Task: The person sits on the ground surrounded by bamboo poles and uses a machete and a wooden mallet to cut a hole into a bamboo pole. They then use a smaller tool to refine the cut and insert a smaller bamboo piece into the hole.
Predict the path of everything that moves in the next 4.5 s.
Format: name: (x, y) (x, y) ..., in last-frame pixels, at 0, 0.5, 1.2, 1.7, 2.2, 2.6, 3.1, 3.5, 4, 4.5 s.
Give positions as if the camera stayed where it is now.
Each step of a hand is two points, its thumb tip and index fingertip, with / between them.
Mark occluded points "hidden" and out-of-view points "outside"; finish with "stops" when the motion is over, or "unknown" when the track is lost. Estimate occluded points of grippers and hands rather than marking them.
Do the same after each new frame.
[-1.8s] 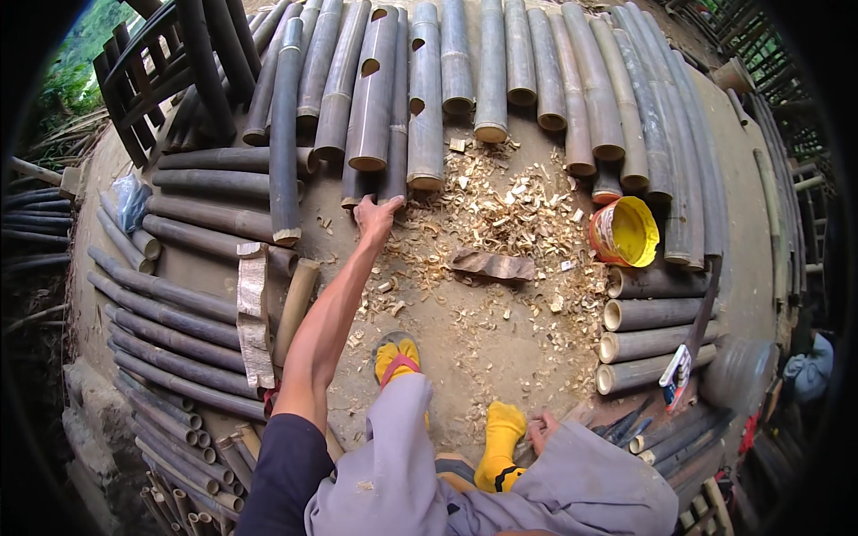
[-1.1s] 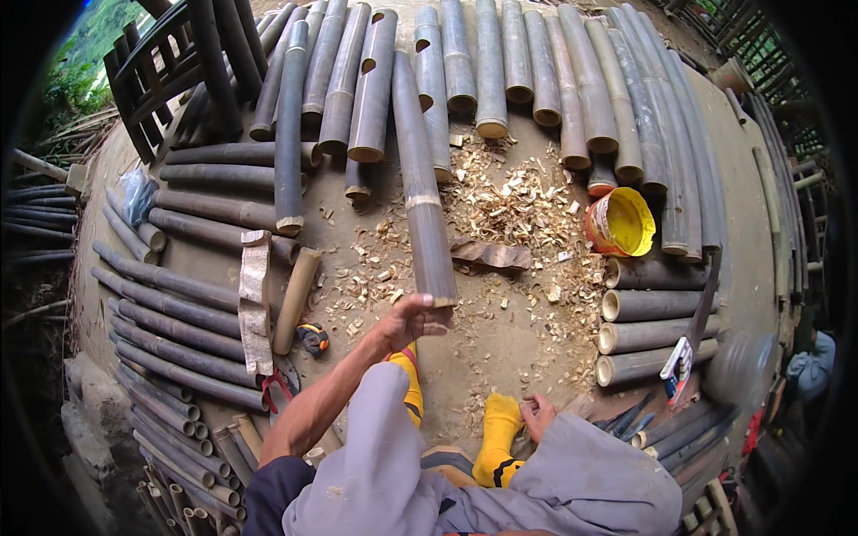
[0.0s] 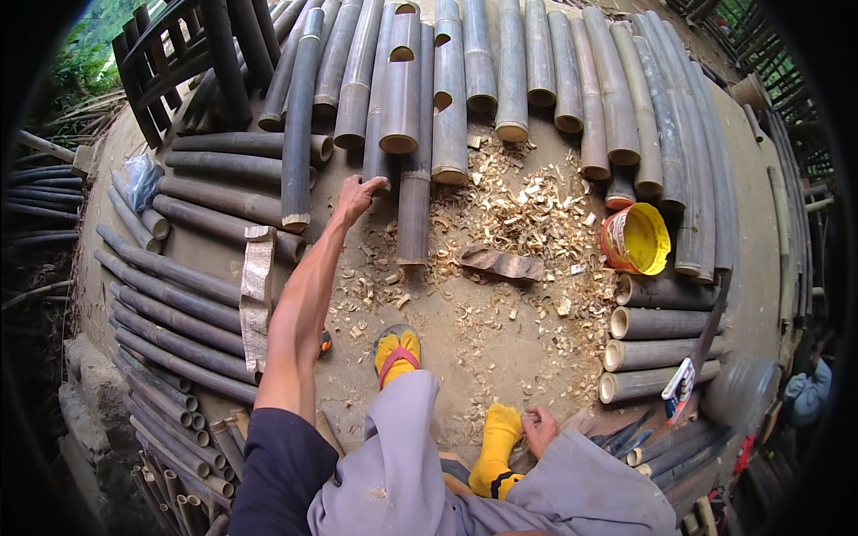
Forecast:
long dark bamboo pole: (377, 121) (415, 190) (567, 265) (533, 293) (525, 279) (517, 301) (516, 311) stops
bamboo pole with two holes: (402, 74) (432, 78) (405, 97) stops
notched wooden support block: (501, 263) (501, 263) (501, 263) (501, 263) (501, 263) (513, 261) (521, 272) stops
black and orange tape measure: (324, 342) (324, 342) (324, 342) (324, 342) (324, 342) (324, 342) (324, 342) (309, 342) (352, 456) (330, 351)
left hand: (383, 179)/(371, 187) (441, 253)/(441, 251) (471, 405)/(481, 366) (524, 258)/(510, 250) (521, 150)/(526, 164) (471, 275)/(478, 243) (443, 315)/(448, 291) (333, 337)/(323, 324) (382, 399)/(366, 380) (300, 295)/(315, 292)
right hand: (524, 418)/(527, 412) (517, 416)/(521, 409) (501, 337)/(533, 313) (473, 376)/(503, 356) (467, 381)/(499, 355) (473, 364)/(503, 351) (476, 369)/(506, 353) (526, 372)/(541, 359) (521, 446)/(525, 430) (495, 408)/(499, 392)

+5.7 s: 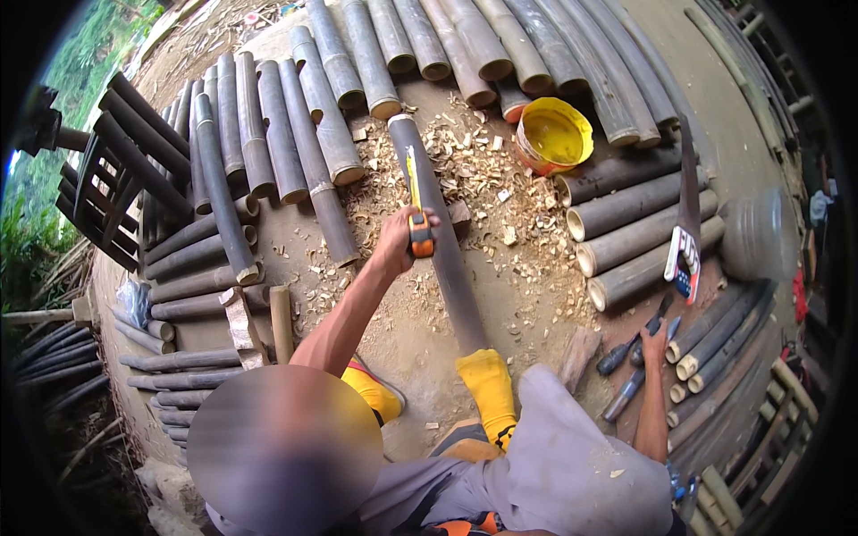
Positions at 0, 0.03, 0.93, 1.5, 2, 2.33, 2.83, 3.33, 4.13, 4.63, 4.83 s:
black and orange tape measure: (421, 234) (422, 225) (469, 343) (471, 352) (471, 353) (475, 354) (481, 356) (437, 344) (398, 349) stops
small black-handled knife: (652, 330) (653, 329) (601, 337) (492, 318) (486, 310) (485, 308) (485, 307) (626, 347) (655, 301) (656, 302) (652, 319)
left hand: (414, 205)/(429, 210) (413, 193)/(429, 198) (462, 310)/(479, 317) (469, 323)/(484, 334) (470, 324)/(484, 335) unknown
right hand: (643, 327)/(661, 317) (645, 327)/(662, 317) (590, 351)/(593, 338) (516, 331)/(514, 314) (513, 322)/(510, 305) (513, 319)/(509, 302) (516, 317)/(513, 301) (607, 360)/(620, 345) (646, 310)/(655, 310) (646, 312)/(657, 312) (648, 313)/(663, 309)

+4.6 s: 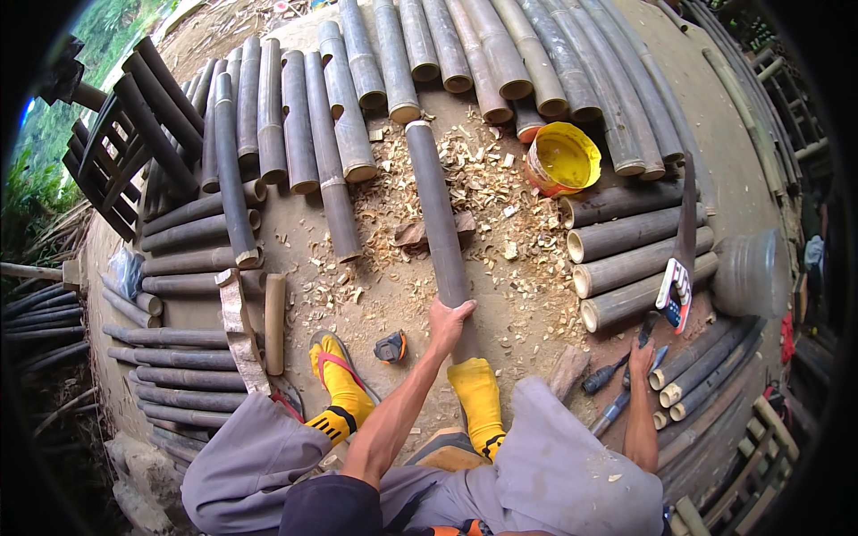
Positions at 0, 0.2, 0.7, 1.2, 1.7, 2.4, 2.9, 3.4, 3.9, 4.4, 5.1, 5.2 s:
long dark bamboo pole: (445, 252) (446, 254) (448, 260) (451, 285) (455, 271) (452, 260) (475, 263) (473, 268) (479, 273) (474, 262) (472, 250) (472, 250)
notched wooden support block: (433, 229) (433, 229) (433, 229) (433, 229) (433, 229) (445, 244) (462, 277) (470, 277) stops
small black-handled knife: (646, 330) (640, 349) stops
left hand: (473, 302)/(461, 295) (473, 302)/(463, 298) (477, 341)/(467, 334) (475, 335)/(469, 331) (465, 331)/(468, 331) (428, 261)/(434, 238) (452, 298)/(447, 270) (486, 330)/(483, 328) (489, 326)/(485, 322) (488, 327)/(486, 325) (285, 307)/(265, 301) (290, 318)/(272, 310)
right hand: (635, 339)/(645, 341) (637, 341)/(652, 338) (568, 373)/(573, 362) (487, 430)/(498, 410) (465, 404)/(492, 375) (466, 404)/(493, 376) (470, 394)/(500, 372) (469, 393)/(497, 371) (523, 432)/(532, 416) (523, 414)/(532, 398) (528, 381)/(531, 366) (523, 380)/(524, 367)

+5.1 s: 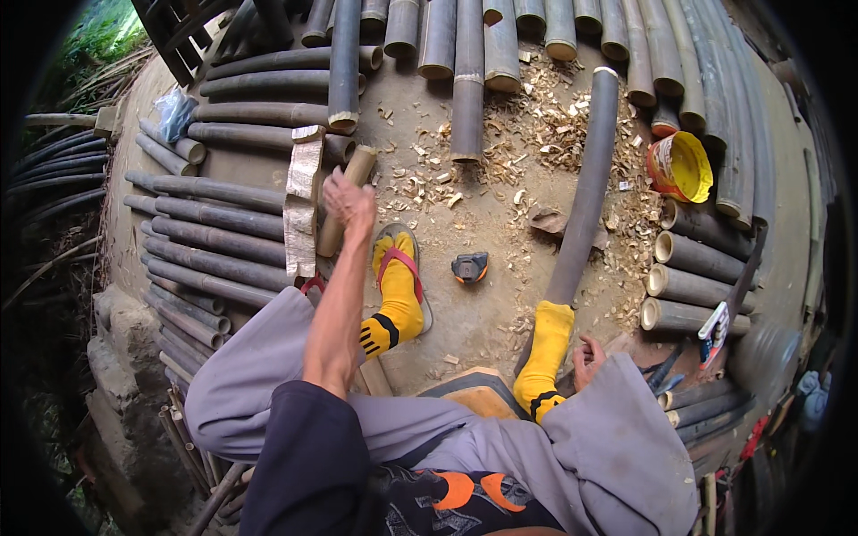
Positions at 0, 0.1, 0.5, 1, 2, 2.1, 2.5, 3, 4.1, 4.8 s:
short pale bamboo piece: (345, 201) (349, 195) (503, 198) (580, 272) (646, 298) (650, 268) (652, 201) (611, 197) (670, 223) (657, 243)
machete: (655, 400) (655, 400) (655, 400) (655, 400) (655, 400) (655, 400) (639, 395) (625, 422) (628, 278) (631, 238)
left hand: (361, 185)/(341, 171) (360, 199)/(342, 184) (490, 192)/(501, 188) (571, 230)/(582, 229) (609, 292)/(640, 271) (621, 249)/(626, 215) (628, 158)/(606, 123) (544, 95)/(548, 102) (640, 204)/(622, 173) (642, 277)/(621, 229)
right hand: (575, 350)/(581, 337) (574, 347)/(578, 335) (562, 303)/(573, 277) (546, 342)/(564, 309) (643, 348)/(663, 323) (656, 361)/(670, 353) (605, 399)/(619, 409) (581, 419)/(590, 423) (593, 338)/(607, 335) (618, 305)/(632, 298)

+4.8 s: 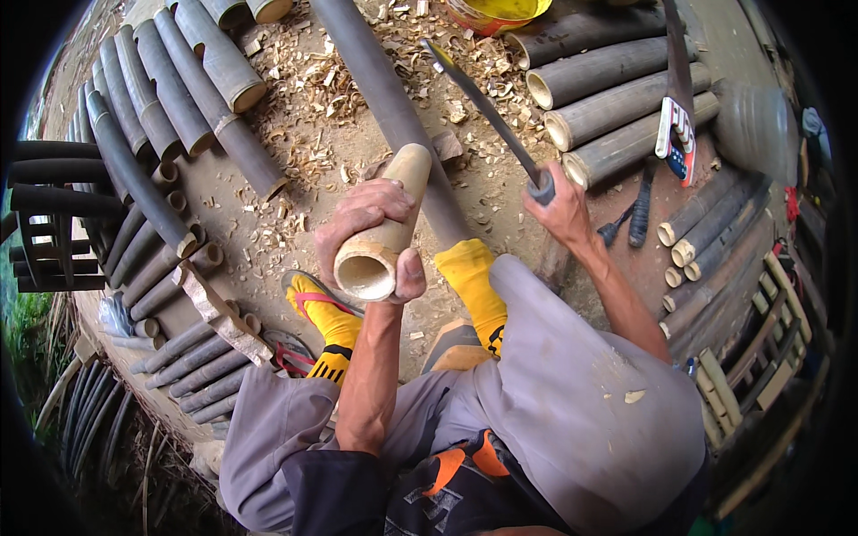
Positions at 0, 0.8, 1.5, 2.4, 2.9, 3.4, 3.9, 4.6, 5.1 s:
short pale bamboo piece: (387, 221) (392, 225) (392, 225) (312, 209) (218, 238) stops
machete: (488, 114) (446, 135) (470, 96) (530, 99) (506, 101) (565, 38) (538, 21) (498, 84) (311, 136)
left hand: (422, 257)/(368, 208) (414, 247)/(365, 203) (422, 247)/(372, 202) (294, 181)/(293, 176) (268, 179)/(254, 193) (260, 132)/(250, 126) (463, 241)/(458, 227) (500, 222)/(480, 171) (330, 196)/(331, 200)
right hand: (527, 193)/(540, 174) (546, 128)/(522, 109) (559, 131)/(571, 102) (584, 147)/(594, 131) (547, 155)/(562, 144) (608, 123)/(617, 91) (600, 69)/(595, 32) (547, 195)/(568, 161) (546, 281)/(571, 256)

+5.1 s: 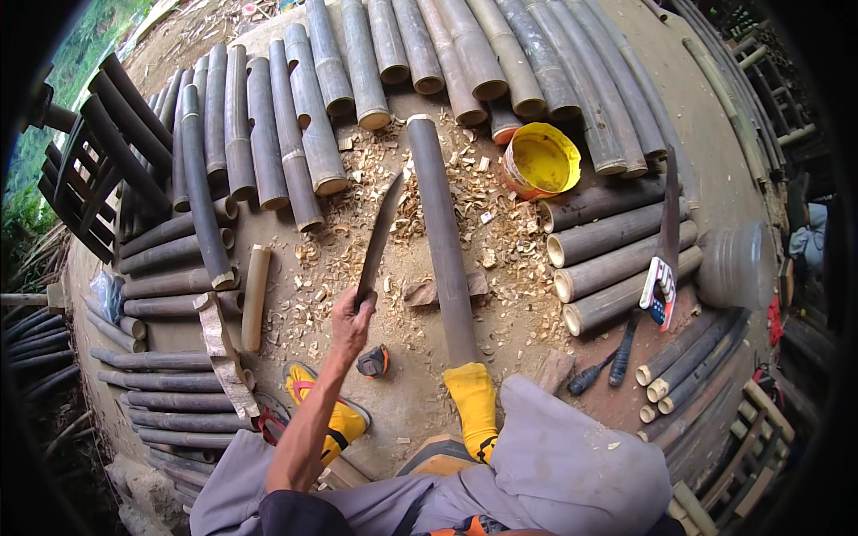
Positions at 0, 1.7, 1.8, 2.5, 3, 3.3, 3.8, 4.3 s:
machete: (379, 241) (411, 279) (410, 279) (404, 275) (402, 283) (404, 288) (406, 299) (410, 331)
wooden club mallet: (554, 373) (511, 271) (513, 242) (458, 258) (468, 272) (481, 287) (538, 311) (508, 335)
left hand: (375, 296)/(374, 300) (365, 289)/(347, 288) (365, 288)/(347, 289) (375, 285)/(353, 286) (374, 292)/(353, 294) (370, 298)/(353, 297) (355, 337)/(351, 327) (346, 333)/(345, 323)
right hand: (532, 410)/(557, 392) (516, 303)/(533, 228) (513, 293)/(534, 217) (483, 280)/(468, 216) (494, 304)/(466, 248) (491, 315)/(481, 253) (534, 331)/(538, 297) (504, 379)/(530, 335)

